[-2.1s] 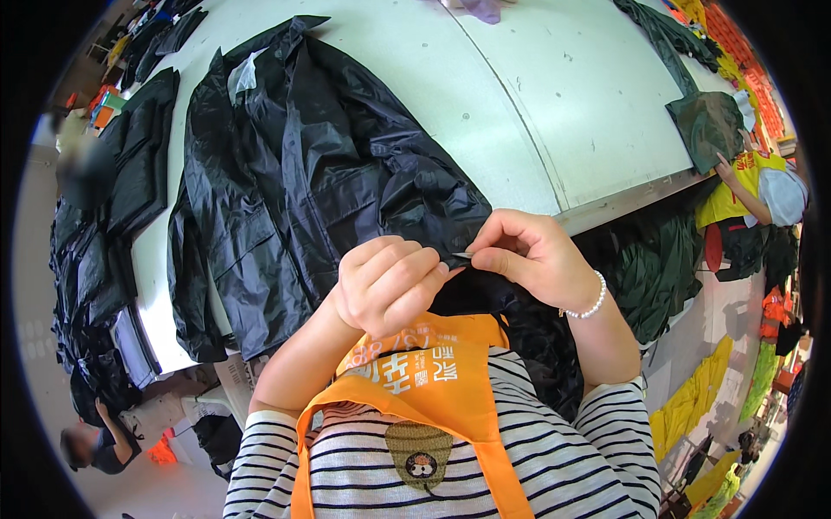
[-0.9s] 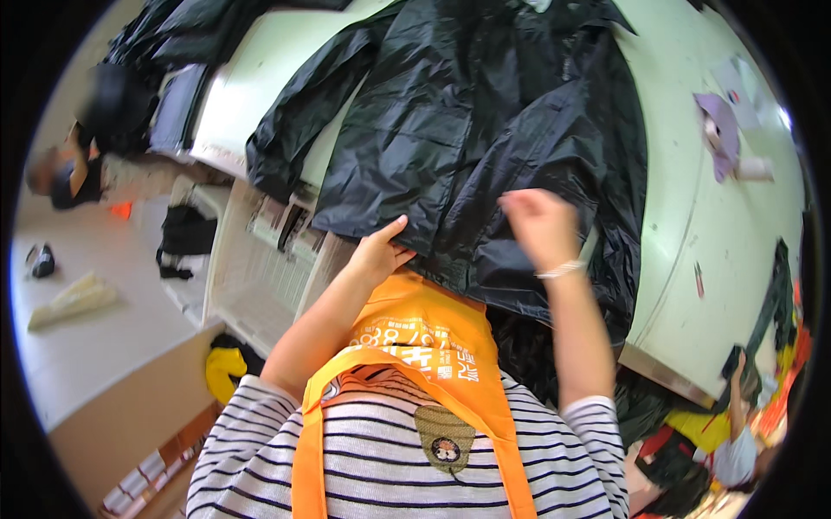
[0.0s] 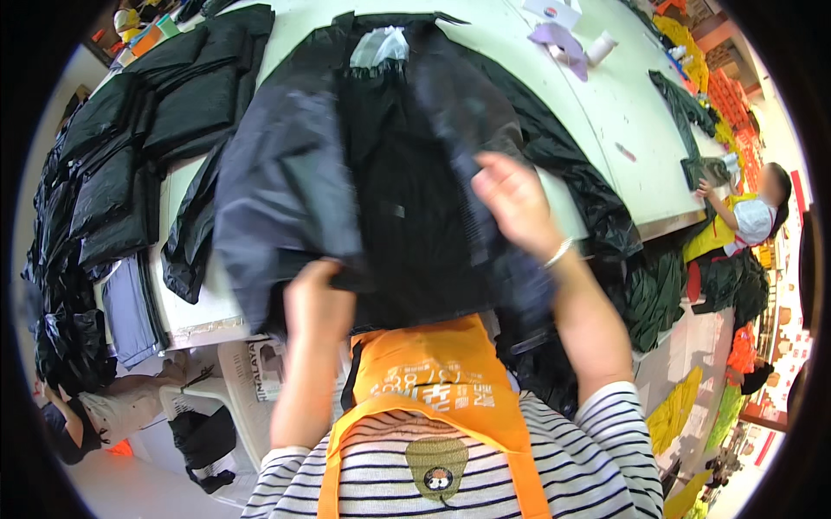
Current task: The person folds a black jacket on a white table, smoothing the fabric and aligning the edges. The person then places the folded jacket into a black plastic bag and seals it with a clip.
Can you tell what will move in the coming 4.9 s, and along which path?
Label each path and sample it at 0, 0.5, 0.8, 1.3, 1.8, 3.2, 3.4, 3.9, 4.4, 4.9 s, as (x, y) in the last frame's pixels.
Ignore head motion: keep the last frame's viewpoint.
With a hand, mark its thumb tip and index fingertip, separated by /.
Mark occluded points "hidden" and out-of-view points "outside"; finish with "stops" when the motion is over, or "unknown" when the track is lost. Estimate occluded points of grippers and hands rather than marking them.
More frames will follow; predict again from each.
black jacket: (396, 182) (408, 202) (415, 198) (422, 209) (418, 203) (426, 209) (427, 205) (417, 215) (404, 196) (400, 175)
left hand: (340, 276)/(336, 264) (435, 284)/(440, 289) (438, 277)/(446, 282) (446, 278)/(449, 289) (446, 283)/(443, 295) (427, 310)/(418, 302) (425, 301)/(428, 308) (449, 357)/(440, 357) (436, 352)/(428, 351) (373, 164)/(360, 158)
right hand: (477, 178)/(470, 164) (440, 265)/(448, 273) (471, 245)/(471, 261) (449, 298)/(456, 292) (453, 304)/(452, 310) (448, 295)/(447, 296) (446, 303)/(447, 302) (430, 186)/(433, 187) (395, 79)/(398, 76) (416, 106)/(421, 101)

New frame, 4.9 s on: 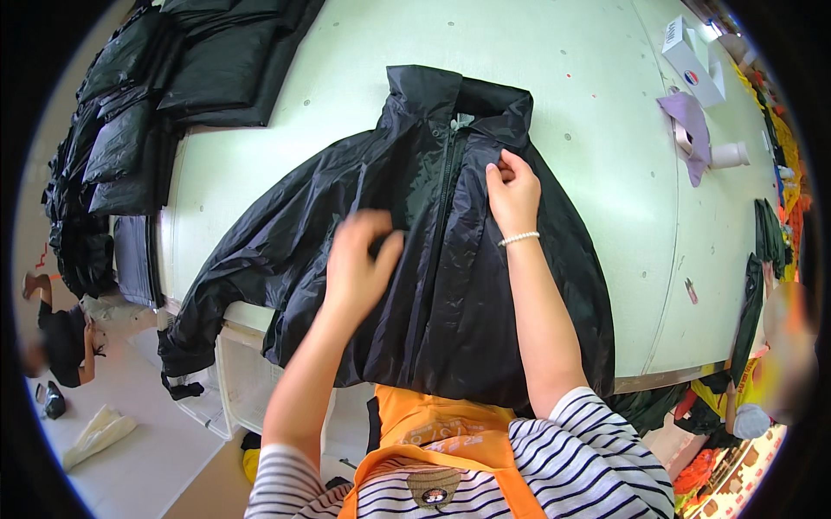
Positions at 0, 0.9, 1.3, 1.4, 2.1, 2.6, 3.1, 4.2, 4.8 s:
black jacket: (435, 247) (412, 237) (398, 239) (394, 242) (404, 254) (389, 259) (400, 268) (444, 225) (448, 227)
left hand: (400, 243)/(388, 228) (430, 143)/(410, 152) (428, 136)/(408, 147) (424, 143)/(403, 139) (389, 290)/(369, 305) (385, 300)/(383, 301) (333, 294)/(316, 267) (364, 145)/(345, 115) (423, 276)/(410, 282)
right hand: (488, 164)/(499, 156) (440, 151)/(441, 145) (431, 150)/(432, 141) (427, 161)/(434, 144) (395, 306)/(401, 305) (392, 309)/(399, 307) (416, 316)/(425, 301) (611, 144)/(625, 140) (435, 288)/(438, 285)

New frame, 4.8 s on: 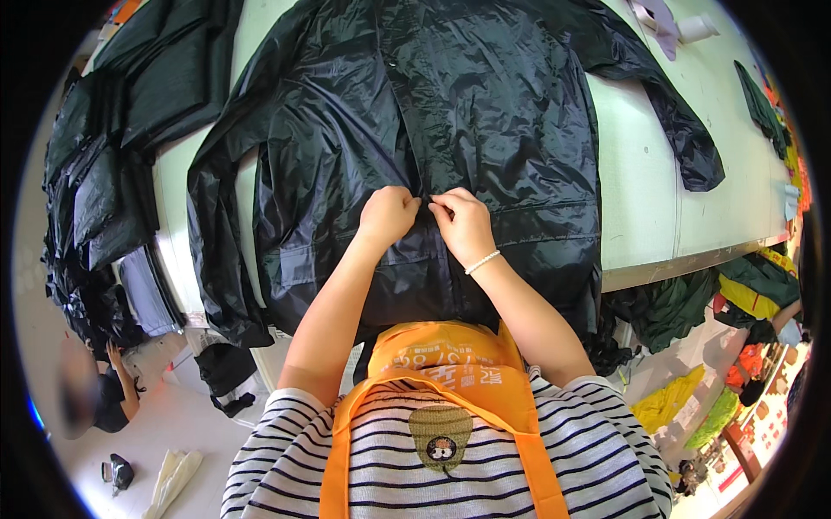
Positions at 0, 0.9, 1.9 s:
black jacket: (428, 143) (422, 156) (435, 228)
left hand: (419, 199)/(408, 209) (425, 199)/(418, 203) (451, 349)/(443, 329)
right hand: (433, 206)/(435, 202) (430, 208)/(437, 199) (483, 348)/(484, 338)

